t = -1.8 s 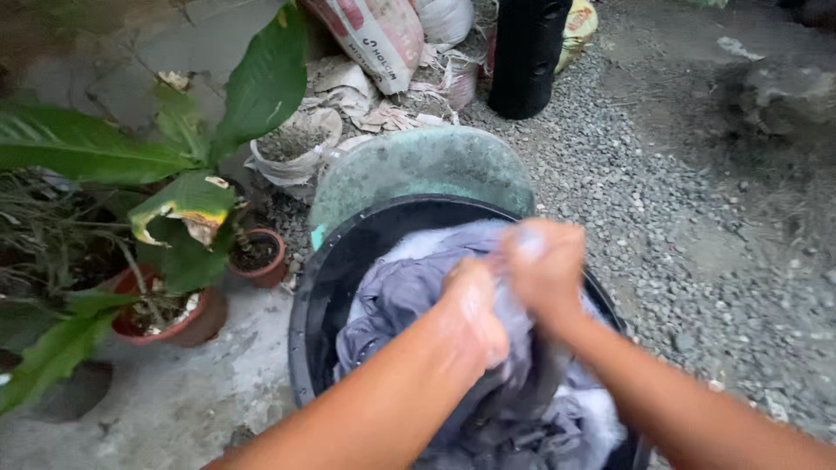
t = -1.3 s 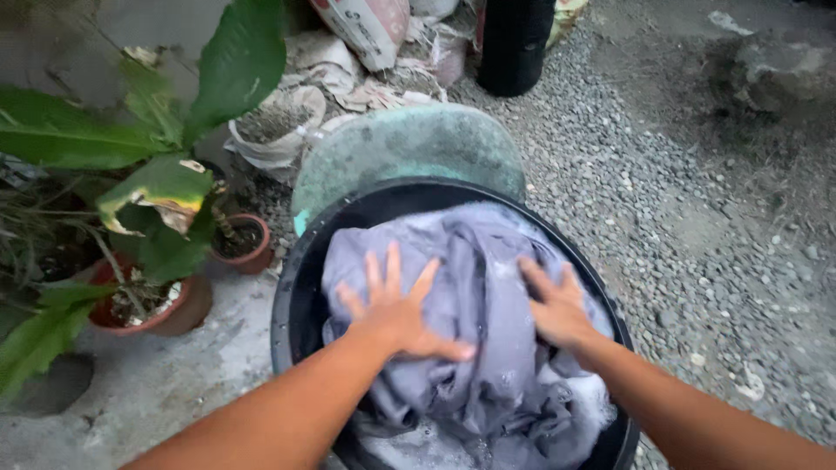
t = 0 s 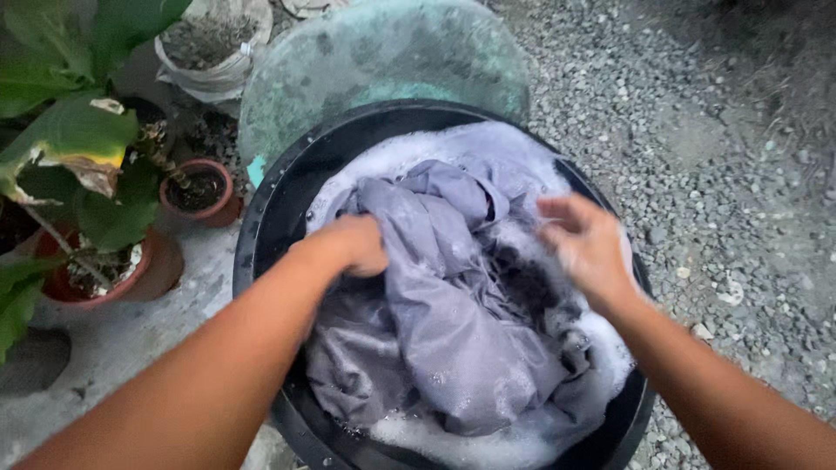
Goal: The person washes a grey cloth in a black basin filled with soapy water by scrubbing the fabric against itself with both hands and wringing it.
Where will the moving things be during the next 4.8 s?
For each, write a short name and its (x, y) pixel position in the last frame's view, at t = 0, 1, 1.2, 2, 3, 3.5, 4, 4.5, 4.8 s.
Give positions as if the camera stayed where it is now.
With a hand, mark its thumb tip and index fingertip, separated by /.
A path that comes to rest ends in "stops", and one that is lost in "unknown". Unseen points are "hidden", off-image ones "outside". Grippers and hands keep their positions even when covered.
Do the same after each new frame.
grey cloth: (457, 287) (504, 299) (504, 304) (489, 284) (490, 287) (494, 287) (490, 288) (497, 286) (497, 287)
left hand: (383, 256)/(370, 241) (469, 250)/(435, 184) (470, 215)/(465, 209) (512, 178)/(544, 192) (526, 186)/(548, 198) (533, 204)/(553, 214) (521, 205)/(538, 214) (525, 213)/(538, 220) (481, 197)/(495, 200)
right hand: (538, 230)/(537, 201) (596, 227)/(577, 229) (604, 174)/(579, 184) (532, 159)/(550, 179) (563, 158)/(568, 173) (558, 164)/(562, 178) (544, 158)/(554, 177) (555, 169)/(567, 183) (484, 244)/(500, 251)

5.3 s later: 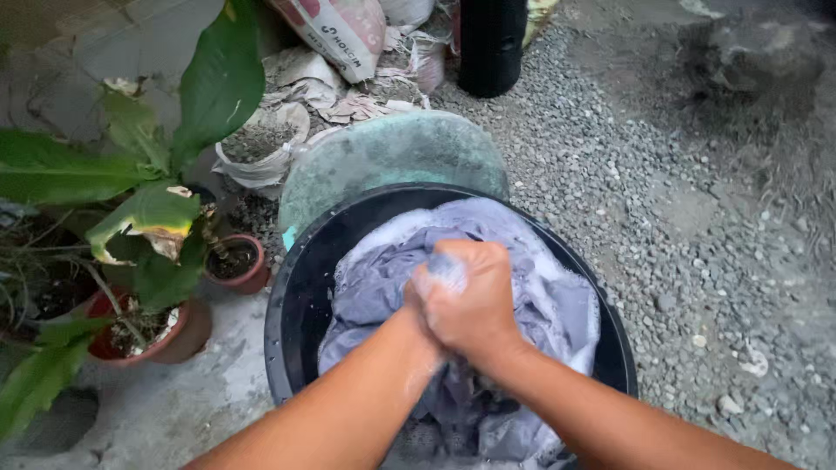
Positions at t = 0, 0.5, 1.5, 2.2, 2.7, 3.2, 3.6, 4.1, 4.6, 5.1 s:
grey cloth: (460, 326) (459, 322) (458, 323) (461, 328) (456, 330) (456, 327) (452, 322) (450, 299) (439, 317) (481, 345)
left hand: (452, 264)/(462, 267) (452, 263)/(459, 265) (461, 263)/(464, 265) (486, 269)/(485, 270) (479, 300)/(467, 262) (440, 302)/(431, 272) (451, 330)/(439, 259) (432, 321)/(438, 285) (434, 333)/(437, 311) (462, 244)/(462, 254)
right hand: (434, 274)/(444, 287) (433, 277)/(456, 297) (431, 278)/(453, 299) (476, 245)/(477, 262) (541, 380)/(542, 363) (534, 217)/(513, 231) (485, 328)/(492, 288) (471, 318)/(469, 293) (486, 340)/(477, 331) (526, 358)/(529, 356)

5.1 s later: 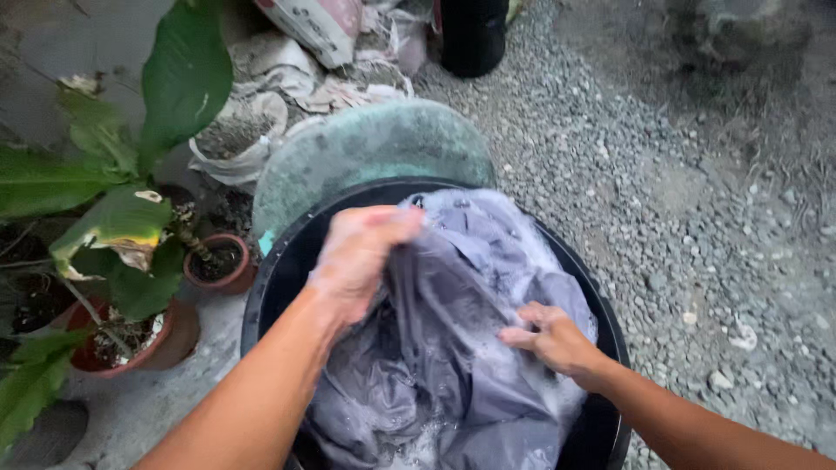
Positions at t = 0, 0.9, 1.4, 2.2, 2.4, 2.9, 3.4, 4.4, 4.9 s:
grey cloth: (451, 333) (400, 312) (402, 341) (398, 332) (388, 338) (373, 350) (372, 349) (381, 332) (386, 333)
left hand: (418, 222)/(420, 232) (407, 338)/(405, 310) (403, 188)/(412, 193) (454, 215)/(476, 214) (436, 230)/(458, 231) (411, 210)/(413, 221) (423, 213)/(444, 213) (450, 215)/(469, 218) (451, 215)/(469, 219)
right hand: (503, 337)/(506, 332) (499, 293)/(490, 301) (462, 279)/(467, 240) (437, 227)/(451, 237) (419, 237)/(432, 246) (419, 210)/(426, 219) (399, 218)/(422, 217) (436, 194)/(462, 211) (433, 182)/(452, 191)

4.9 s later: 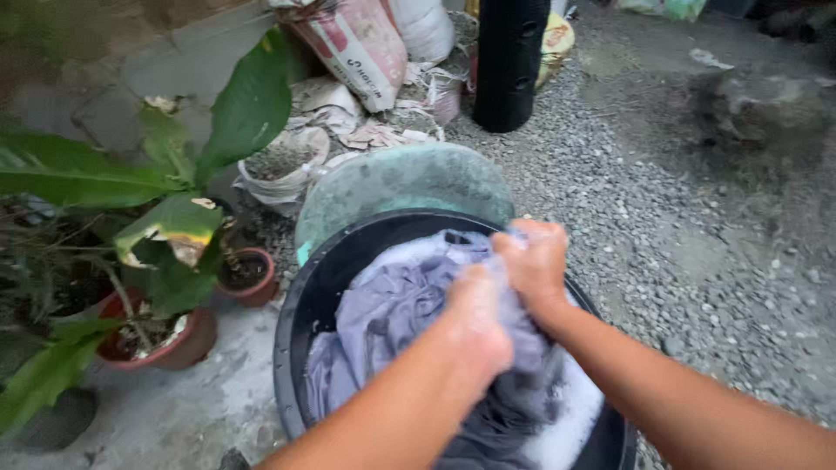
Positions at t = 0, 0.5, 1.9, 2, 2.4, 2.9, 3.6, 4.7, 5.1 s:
grey cloth: (434, 352) (439, 355) (442, 352) (432, 341) (436, 347) (431, 348) (439, 345) (437, 350) (455, 353)
left hand: (497, 266)/(509, 273) (503, 269)/(512, 278) (411, 254)/(410, 273) (396, 199)/(400, 210) (484, 246)/(502, 255) (472, 259)/(490, 264) (488, 263)/(505, 270) (460, 261)/(479, 268) (462, 216)/(386, 230)
right hand: (488, 237)/(501, 246) (496, 238)/(515, 252) (468, 295)/(472, 300) (485, 321)/(490, 323) (443, 262)/(449, 277) (477, 258)/(491, 267) (496, 237)/(510, 249) (461, 275)/(478, 295) (504, 244)/(536, 233)

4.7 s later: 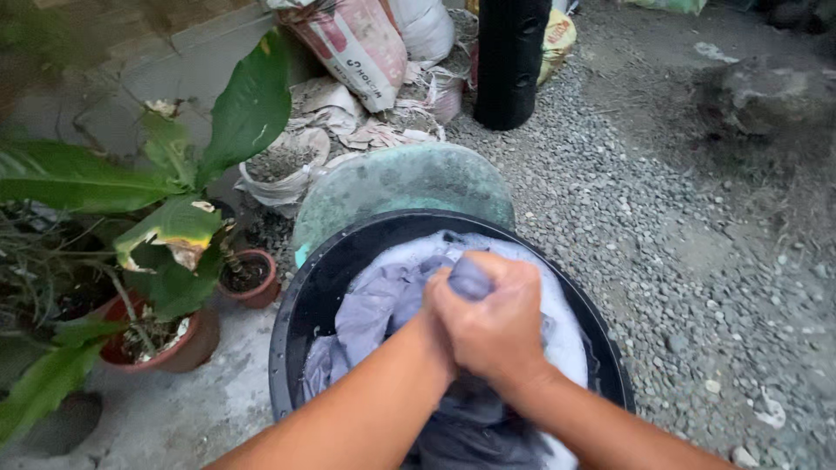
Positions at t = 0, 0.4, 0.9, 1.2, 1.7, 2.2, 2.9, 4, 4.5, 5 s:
grey cloth: (431, 355) (451, 358) (439, 362) (435, 348) (423, 354) (380, 333) (389, 334) (408, 327) (408, 334) (407, 334)
left hand: (455, 264)/(475, 271) (455, 220)/(380, 234) (429, 438)/(393, 328) (428, 412)/(406, 324) (414, 411)/(397, 331) (422, 305)/(428, 308) (455, 292)/(469, 302) (492, 316)/(493, 323) (487, 326)/(476, 326) (493, 334)/(475, 325)
right hand: (451, 280)/(468, 300) (499, 246)/(531, 234) (449, 416)/(435, 319) (449, 391)/(442, 306) (478, 354)/(442, 319) (453, 234)/(448, 241) (369, 285)/(389, 298) (471, 269)/(491, 268) (468, 280)/(477, 290) (462, 280)/(481, 277)

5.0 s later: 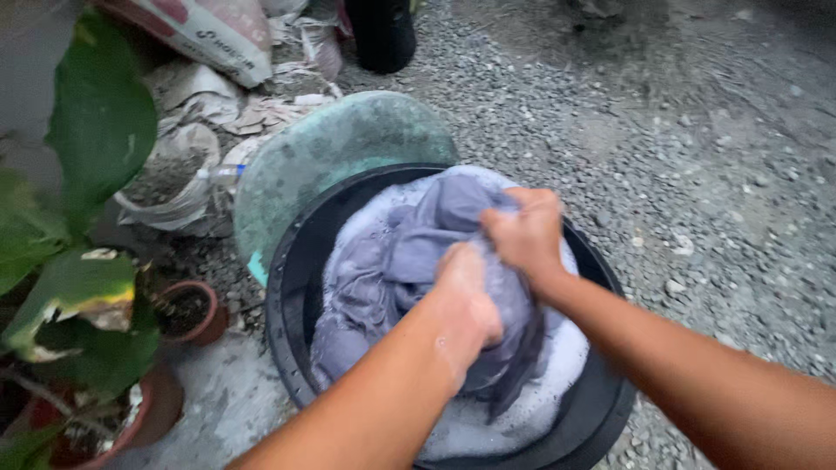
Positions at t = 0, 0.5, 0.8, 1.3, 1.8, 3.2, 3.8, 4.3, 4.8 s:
grey cloth: (434, 287) (452, 288) (459, 298) (449, 284) (478, 260) (472, 278) (464, 279) (468, 295) (462, 287)
left hand: (511, 255)/(485, 256) (495, 184)/(498, 207) (400, 178)/(396, 207) (499, 318)/(480, 271) (361, 113)/(394, 115) (516, 199)/(530, 213) (580, 253)/(550, 236) (415, 364)/(380, 326) (453, 334)/(448, 334)
right hand: (483, 210)/(498, 201) (475, 174)/(491, 161) (525, 177)/(522, 183) (528, 223)/(522, 235) (560, 198)/(537, 181) (519, 173)/(531, 186) (536, 239)/(541, 233) (522, 282)/(503, 251) (482, 315)/(458, 309)

